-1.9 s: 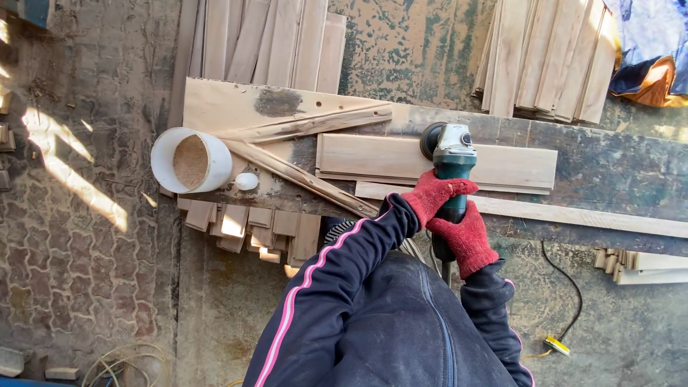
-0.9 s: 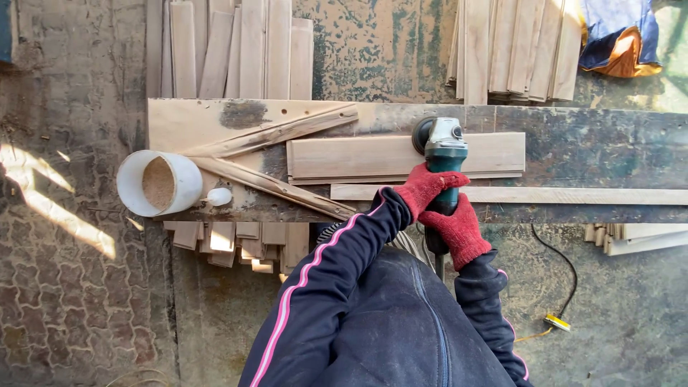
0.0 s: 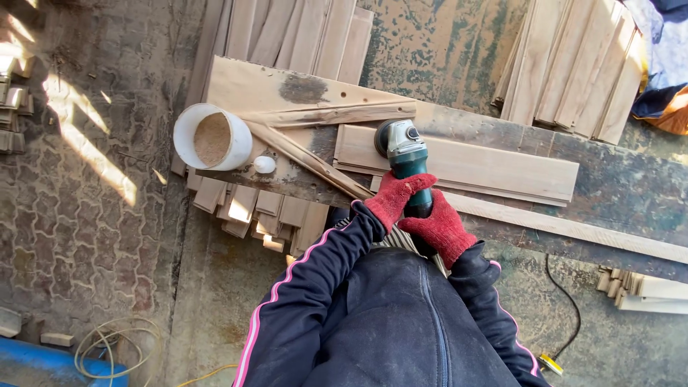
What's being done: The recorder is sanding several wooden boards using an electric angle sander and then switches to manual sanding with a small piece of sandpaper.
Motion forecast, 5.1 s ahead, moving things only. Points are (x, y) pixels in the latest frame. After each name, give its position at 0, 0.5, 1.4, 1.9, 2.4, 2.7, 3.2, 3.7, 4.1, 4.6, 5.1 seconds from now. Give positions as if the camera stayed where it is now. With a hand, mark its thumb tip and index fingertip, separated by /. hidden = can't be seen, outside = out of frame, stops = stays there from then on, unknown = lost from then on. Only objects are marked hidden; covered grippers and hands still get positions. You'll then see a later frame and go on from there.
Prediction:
teal electric angle sander: (410, 169) (476, 175) (425, 179) (438, 174) (387, 183) (411, 178) (380, 179) (369, 169) (408, 171) (380, 174) (421, 174)
left hand: (440, 179)/(424, 171) (503, 190)/(486, 178) (452, 191)/(437, 180) (462, 187)/(448, 175) (410, 194)/(401, 183) (436, 191)/(422, 176) (403, 187)/(390, 176) (396, 178)/(385, 172) (431, 181)/(419, 171) (406, 180)/(395, 173) (444, 186)/(431, 176)
right hand: (397, 223)/(420, 198) (442, 222)/(466, 210) (410, 234)/(432, 211) (410, 226)/(435, 208) (387, 239)/(406, 211) (393, 234)/(416, 211) (376, 236)/(397, 208) (367, 228)/(388, 200) (392, 226)/(416, 205) (373, 231)/(394, 203) (396, 229)/(421, 208)

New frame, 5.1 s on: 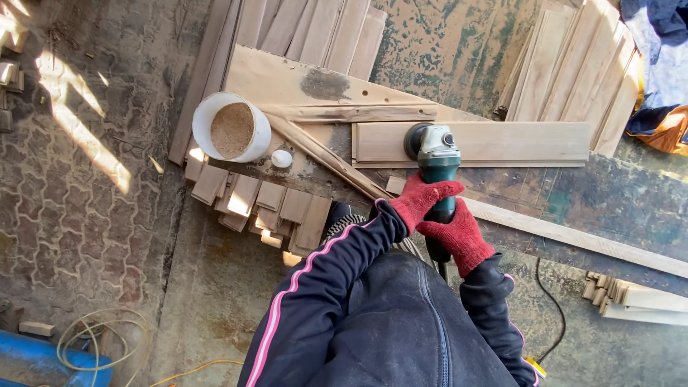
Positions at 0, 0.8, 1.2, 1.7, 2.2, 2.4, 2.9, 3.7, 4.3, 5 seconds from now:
teal electric angle sander: (437, 173) (460, 180) (571, 272) (593, 343) (565, 269) (480, 208) (435, 186) (493, 203) (467, 197) (483, 202)
wide grooved wooden board: (471, 144) (471, 144) (471, 144) (464, 173) (456, 173) (456, 173) (456, 173) (456, 173) (452, 179) (450, 179)
left hand: (463, 187)/(447, 176) (482, 201)/(464, 181) (521, 208)/(524, 180) (505, 185)/(514, 157) (521, 268)/(519, 225) (509, 227)/(496, 210) (468, 192)/(438, 185) (457, 183)/(461, 171) (366, 165)/(372, 147) (353, 164)/(364, 150)
right hand: (409, 226)/(434, 208) (428, 211)/(450, 198) (514, 283)/(532, 275) (536, 343)/(554, 330) (518, 286)/(537, 277) (454, 235)/(472, 221) (415, 218)/(436, 203) (458, 228)/(481, 225) (435, 226)/(462, 212) (445, 226)/(472, 215)

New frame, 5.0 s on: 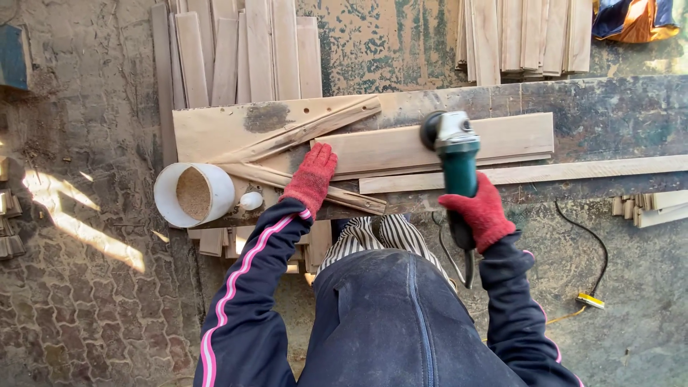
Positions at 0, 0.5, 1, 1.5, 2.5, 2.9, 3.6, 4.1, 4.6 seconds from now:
teal electric angle sander: (458, 162) (421, 183) (469, 183) (439, 180) (524, 166) (449, 177) (500, 184) (587, 248) outside
wide grooved wooden board: (430, 146) (436, 144) (431, 146) (440, 142) (431, 143) (440, 139) (439, 145) (450, 146) (450, 146)
left hand: (330, 170)/(335, 154) (318, 177)/(334, 158) (317, 177)/(333, 160) (327, 170)/(333, 157) (326, 170)/(332, 159) (325, 167)/(335, 156) (327, 169)/(336, 157) (524, 240)/(521, 229) (644, 271)/(643, 261)
right hand: (431, 199)/(454, 178) (398, 220)/(424, 188) (434, 219)/(462, 195) (410, 218)/(435, 188) (486, 201)/(512, 184) (422, 217)/(446, 186) (458, 219)/(482, 202) (508, 272)/(525, 254) (635, 296)/(573, 269)

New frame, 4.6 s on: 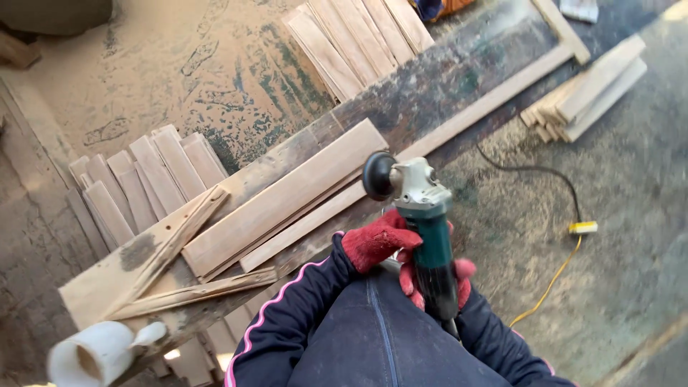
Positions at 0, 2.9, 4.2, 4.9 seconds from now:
teal electric angle sander: (426, 224) (463, 69) stops
wide grooved wooden board: (286, 199) (296, 172) (289, 163) (289, 160)
left hand: (429, 240)/(441, 225) (255, 200)/(228, 191) (245, 185)/(235, 167) (245, 186)/(234, 169)
right hand: (466, 258)/(407, 259) (444, 109)/(437, 95) (317, 189)/(312, 171) (305, 196)/(309, 178)

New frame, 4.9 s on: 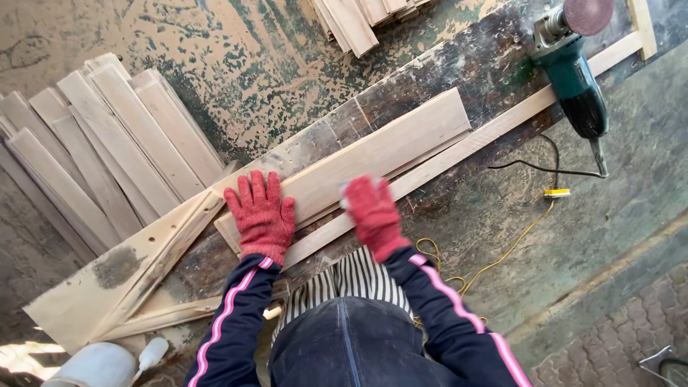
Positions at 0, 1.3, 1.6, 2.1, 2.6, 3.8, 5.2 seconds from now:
wide grooved wooden board: (344, 169) (345, 170) (342, 168) (339, 171) (342, 173) (346, 171) (337, 153)
small piece of sandpaper: (346, 195) (370, 130) (312, 187) (328, 192) (391, 166) (447, 132) (226, 277)
left hand: (292, 200)/(273, 176) (286, 201)/(265, 177) (284, 199)/(263, 174) (285, 200)/(264, 176) (287, 200)/(267, 176) (291, 201)/(272, 177) (238, 275)/(217, 277)
right hand: (352, 200)/(355, 179) (369, 147)/(371, 138) (325, 184)/(325, 159) (325, 215)/(338, 172) (376, 189)/(392, 154) (420, 158)/(435, 134) (262, 283)/(235, 271)

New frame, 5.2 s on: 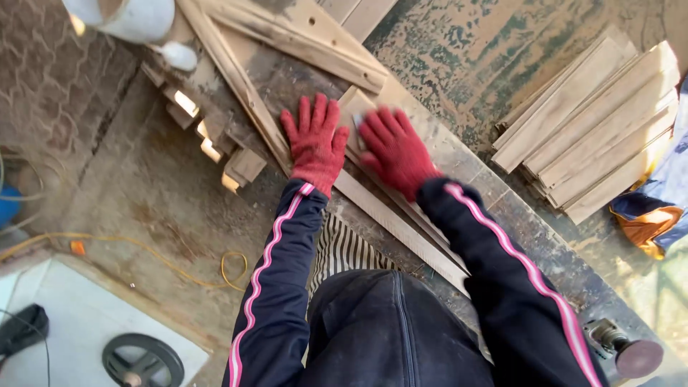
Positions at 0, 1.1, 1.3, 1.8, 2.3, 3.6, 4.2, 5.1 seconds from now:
small piece of sandpaper: (359, 123) (403, 187) (364, 150) (375, 158) (419, 202) (455, 167) (461, 221) (509, 255)
left hand: (347, 130)/(334, 105) (346, 126)/(331, 99) (346, 125)/(331, 98) (346, 123)/(332, 96) (348, 122)/(334, 95) (422, 171)/(428, 122) (422, 177)/(425, 127) (419, 178)/(425, 128)
right hand: (362, 164)/(365, 131) (402, 227)/(403, 185) (367, 199)/(370, 155) (377, 206)/(380, 164) (411, 239)/(418, 202) (430, 183)/(468, 172) (443, 236)/(473, 224) (485, 263)/(515, 258)

